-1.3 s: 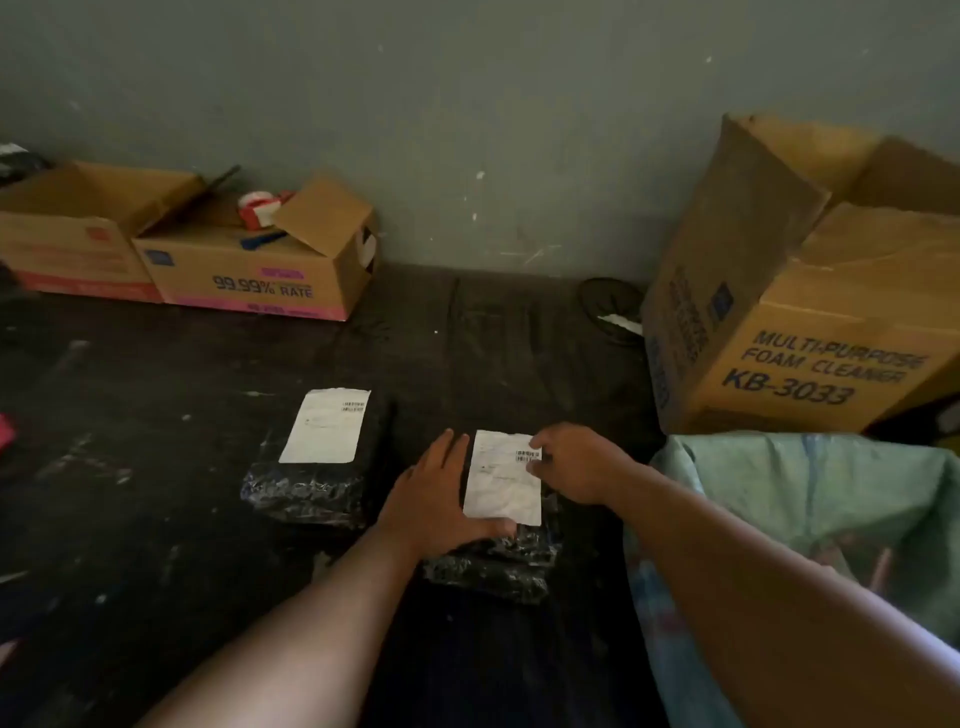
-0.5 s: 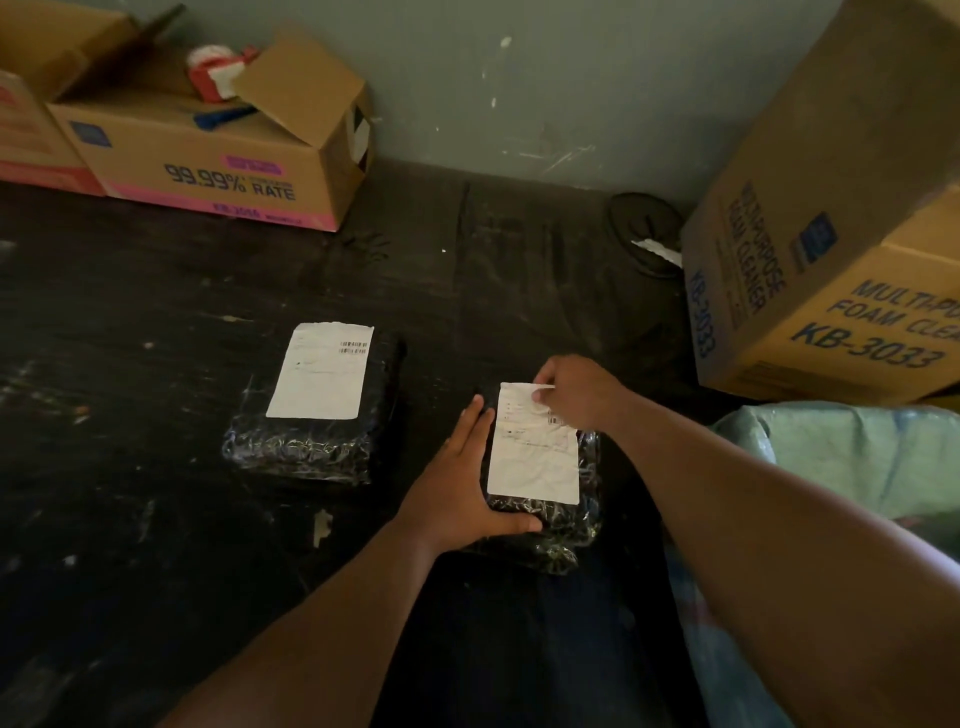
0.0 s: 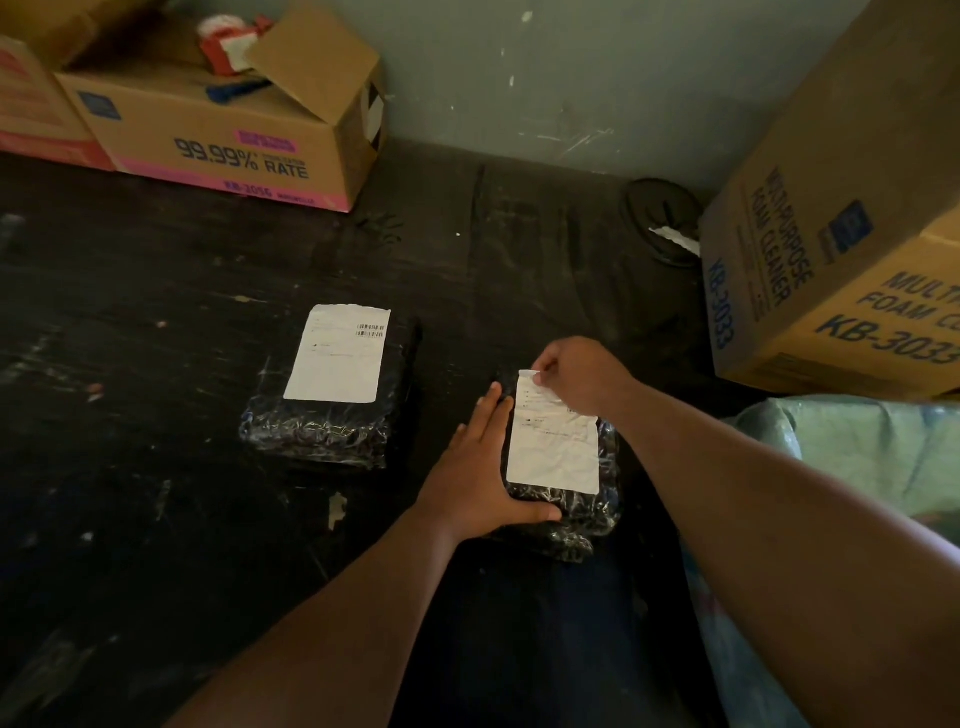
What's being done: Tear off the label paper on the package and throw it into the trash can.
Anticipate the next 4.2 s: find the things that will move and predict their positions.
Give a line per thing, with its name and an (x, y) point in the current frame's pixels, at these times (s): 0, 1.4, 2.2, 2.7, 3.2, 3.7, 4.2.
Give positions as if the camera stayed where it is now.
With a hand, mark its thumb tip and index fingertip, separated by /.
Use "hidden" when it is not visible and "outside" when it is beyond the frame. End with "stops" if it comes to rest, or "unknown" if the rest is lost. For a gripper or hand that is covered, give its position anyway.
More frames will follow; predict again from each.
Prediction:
wrinkled white shipping label: (554, 435) (556, 438) (583, 387) (607, 432) (959, 533) outside outside
left hand: (561, 513)/(508, 391) (562, 514)/(510, 388) (562, 516)/(514, 392) (563, 513)/(515, 394) (752, 539)/(717, 441) (917, 611)/(861, 511) (910, 608)/(866, 513)
right hand: (535, 373)/(534, 371) (574, 389)/(563, 368) (625, 304)/(608, 294) (643, 382)/(626, 354) outside outside outside

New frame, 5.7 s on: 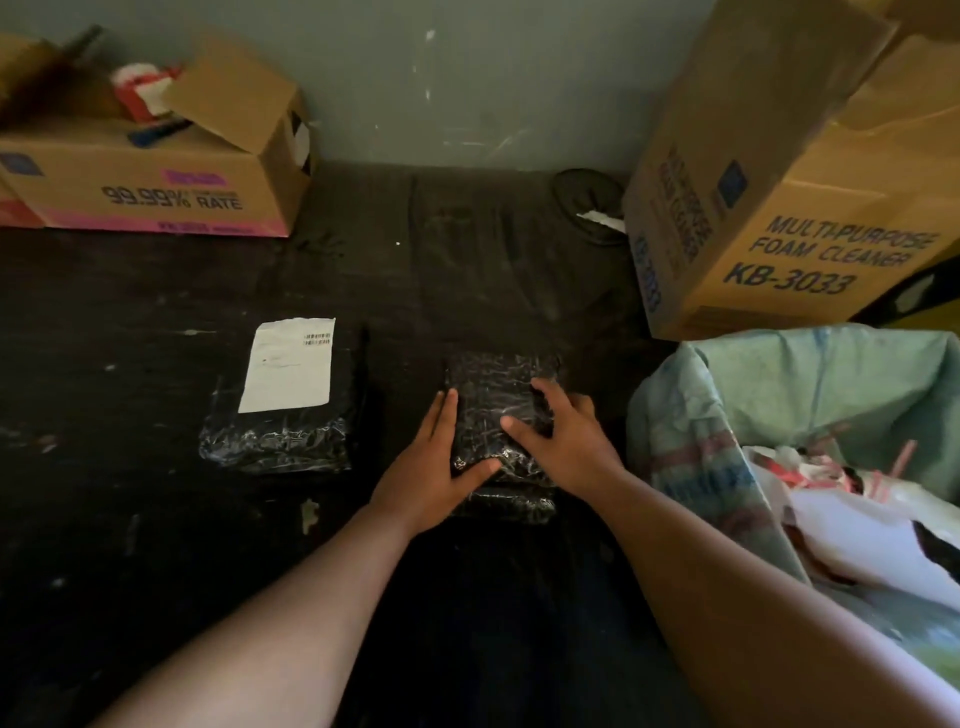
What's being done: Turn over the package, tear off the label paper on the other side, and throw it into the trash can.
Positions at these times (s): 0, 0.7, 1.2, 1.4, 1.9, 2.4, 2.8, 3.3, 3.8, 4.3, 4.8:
crinkled black wrapped package: (502, 413) (495, 415) (490, 446) (492, 529) (495, 631) (492, 634) (502, 635) stops
left hand: (501, 460)/(452, 386) (426, 541)/(393, 480) (410, 589)/(387, 523) (406, 624)/(380, 557) (398, 657)/(366, 591) (391, 615)/(373, 585) (448, 486)/(414, 440) (489, 503)/(442, 404) stops
right hand: (501, 419)/(533, 379) (515, 425)/(544, 383) (519, 443)/(534, 410) (527, 548)/(541, 508) (521, 676)/(537, 615) (542, 606)/(551, 580) (510, 452)/(530, 421) (486, 398)/(489, 368) (496, 391)/(497, 389) (496, 389)/(488, 384) (492, 384)/(487, 387)

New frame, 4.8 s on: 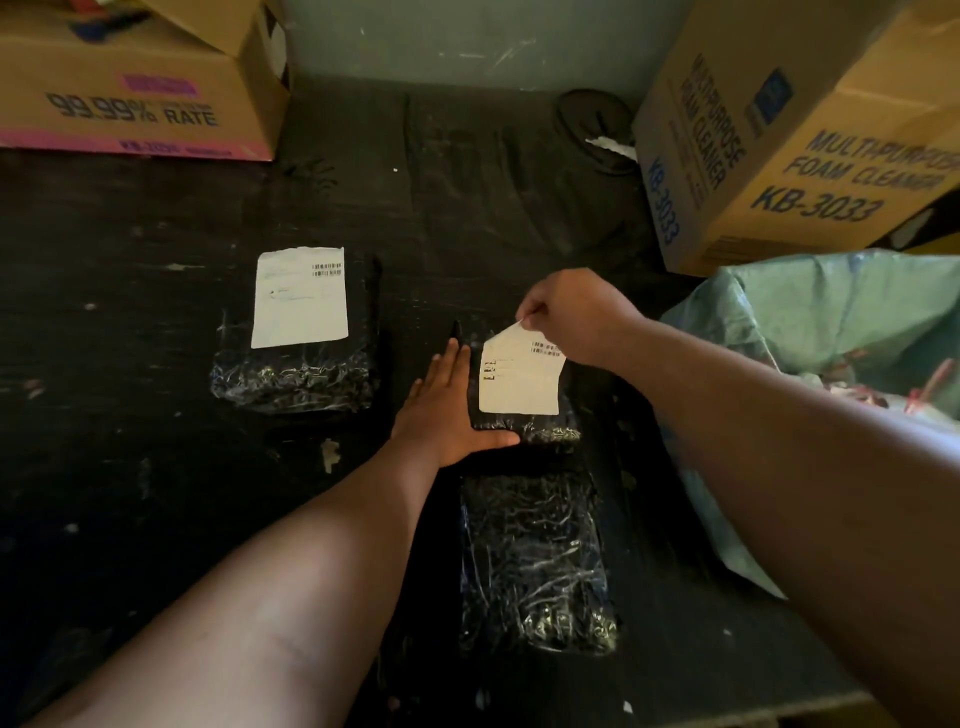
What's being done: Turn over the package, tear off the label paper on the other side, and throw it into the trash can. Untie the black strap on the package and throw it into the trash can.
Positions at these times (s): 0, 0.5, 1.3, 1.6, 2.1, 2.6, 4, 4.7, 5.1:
white shipping label with black marks: (522, 369) (539, 354) (814, 300) outside outside (877, 357) (877, 357) hidden hidden
left hand: (517, 440)/(461, 343) (516, 443)/(462, 343) (682, 381)/(634, 309) (866, 398)/(800, 343) (852, 380)/(804, 336) (850, 380)/(800, 337) (520, 373)/(475, 318) (522, 368)/(493, 313) (523, 369)/(493, 314)
right hand: (526, 313)/(518, 318) (559, 299)/(548, 304) (912, 276)/(894, 290) outside outside outside (541, 357)/(538, 363) (527, 334)/(531, 336) (526, 332)/(529, 336)

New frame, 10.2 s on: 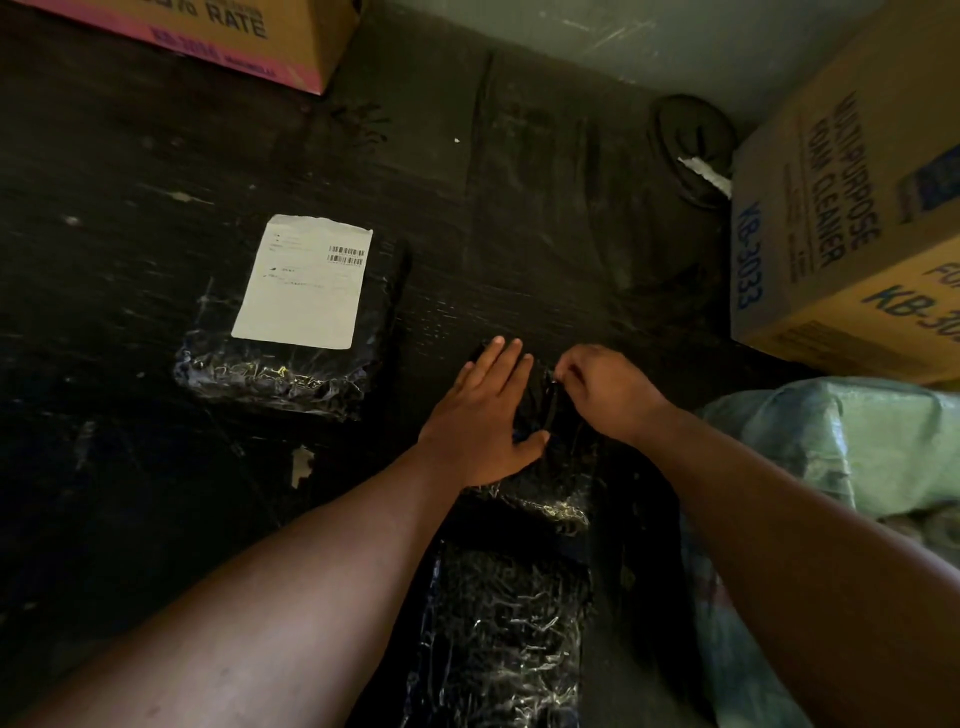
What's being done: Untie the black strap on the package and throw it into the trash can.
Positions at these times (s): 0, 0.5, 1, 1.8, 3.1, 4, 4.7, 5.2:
left hand: (544, 428)/(527, 350) (545, 428)/(526, 349) (545, 428)/(526, 349) (544, 432)/(525, 350) (546, 430)/(526, 350) (592, 459)/(570, 377) (916, 563)/(863, 465) (907, 560)/(871, 462)
right hand: (563, 373)/(557, 380) (554, 378)/(556, 382) (558, 382)/(556, 387) (565, 372)/(558, 380) (586, 375)/(580, 384) (721, 488)/(726, 523) outside outside

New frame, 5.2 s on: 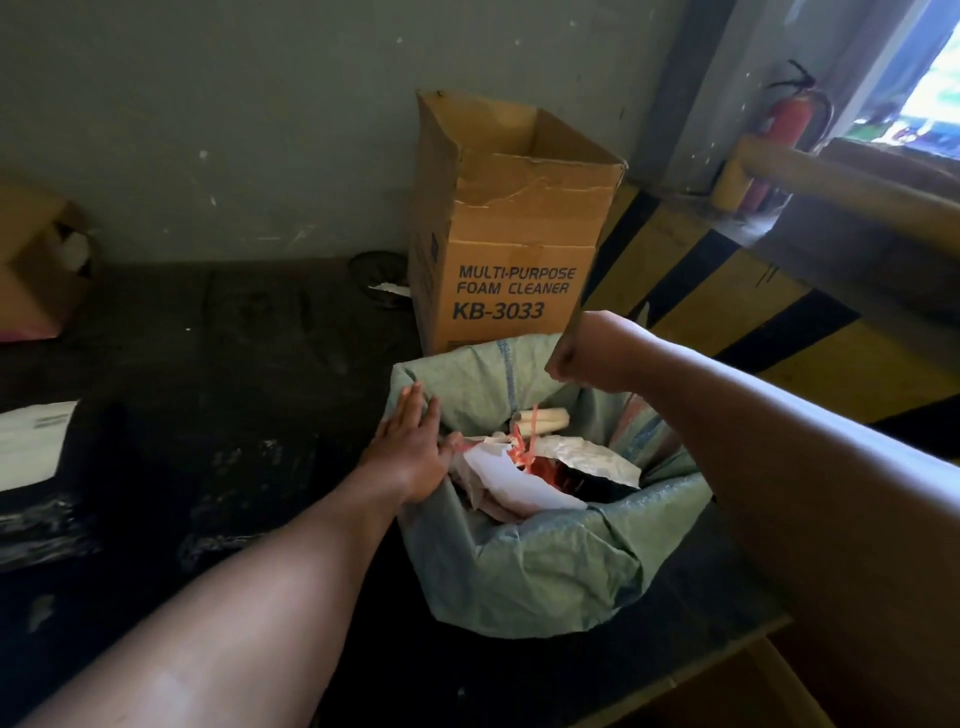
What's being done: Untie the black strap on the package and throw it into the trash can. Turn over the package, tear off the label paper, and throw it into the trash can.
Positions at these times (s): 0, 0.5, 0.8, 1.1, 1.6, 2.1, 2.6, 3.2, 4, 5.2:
smooth black wrapped package: (245, 498) (245, 498) (245, 498) (245, 498) (245, 498) (237, 495) (216, 504) (198, 633) (209, 648) hidden
left hand: (458, 430)/(432, 391) (456, 431)/(430, 390) (455, 431)/(431, 390) (461, 432)/(431, 389) (209, 512)/(192, 482) (143, 649)/(125, 598) (143, 651)/(125, 597) outside/(81, 699) outside/(52, 683) outside
right hand: (559, 371)/(568, 381) (533, 376)/(526, 346) (507, 352)/(538, 367) (538, 361)/(523, 347) (290, 460)/(320, 436) (241, 498)/(291, 453) (213, 497)/(262, 445) (232, 627)/(268, 556) (178, 549)/(214, 520) (4, 420)/(47, 398)

